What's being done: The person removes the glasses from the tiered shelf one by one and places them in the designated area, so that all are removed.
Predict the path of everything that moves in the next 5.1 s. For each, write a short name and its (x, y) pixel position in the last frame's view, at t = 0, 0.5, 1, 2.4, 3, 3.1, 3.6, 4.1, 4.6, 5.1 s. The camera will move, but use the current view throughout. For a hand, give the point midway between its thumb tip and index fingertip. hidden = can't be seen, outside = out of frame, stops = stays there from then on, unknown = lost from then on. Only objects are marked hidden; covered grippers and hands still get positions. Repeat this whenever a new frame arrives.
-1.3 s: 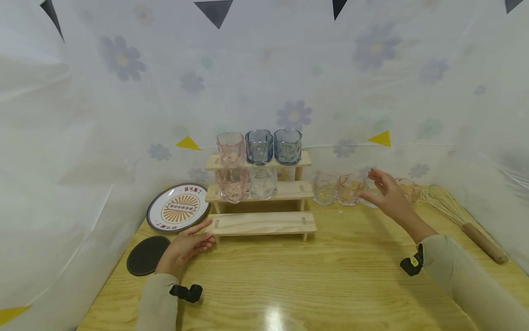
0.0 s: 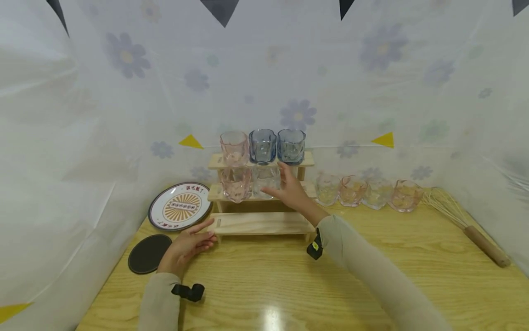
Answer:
clear glass: (265, 182) (265, 182) (266, 181) (334, 195) (337, 206) (335, 206) stops
right hand: (272, 173) (268, 169) (269, 170) (337, 186) (341, 199) (339, 201) (337, 200) (337, 201) (340, 199) (344, 186)

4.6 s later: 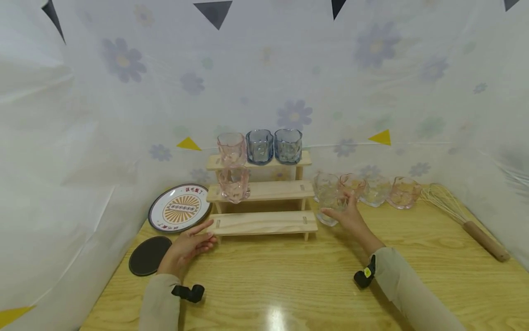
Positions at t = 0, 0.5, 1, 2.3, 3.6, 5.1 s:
pink glass: (234, 185) (234, 185) (234, 185) (234, 184) (256, 190) (366, 197)
right hand: (338, 197) (342, 185) (294, 182) (236, 172) (256, 180) (373, 186)

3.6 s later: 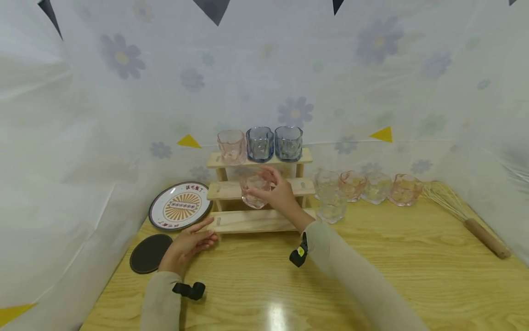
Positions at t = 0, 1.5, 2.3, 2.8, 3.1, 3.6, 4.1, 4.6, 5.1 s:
pink glass: (256, 188) (367, 195) (364, 206) (360, 206) stops
right hand: (256, 178) (374, 184) (372, 197) (367, 196) (365, 196) (366, 197) (371, 194) (365, 174) (324, 155)

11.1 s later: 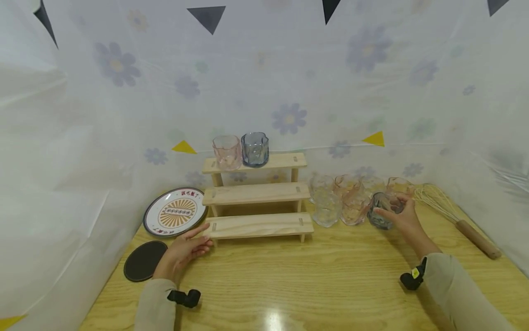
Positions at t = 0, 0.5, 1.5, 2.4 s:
right hand: (388, 202) (398, 192) (314, 163) (265, 143)

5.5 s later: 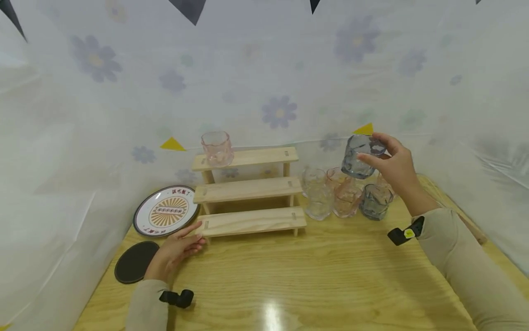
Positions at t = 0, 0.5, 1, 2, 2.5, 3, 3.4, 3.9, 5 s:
blue glass: (361, 157) (405, 174) (424, 190) (408, 204) stops
right hand: (368, 145) (413, 160) (434, 177) (416, 194) (415, 194) (420, 193) (423, 181) (370, 163) (245, 154)

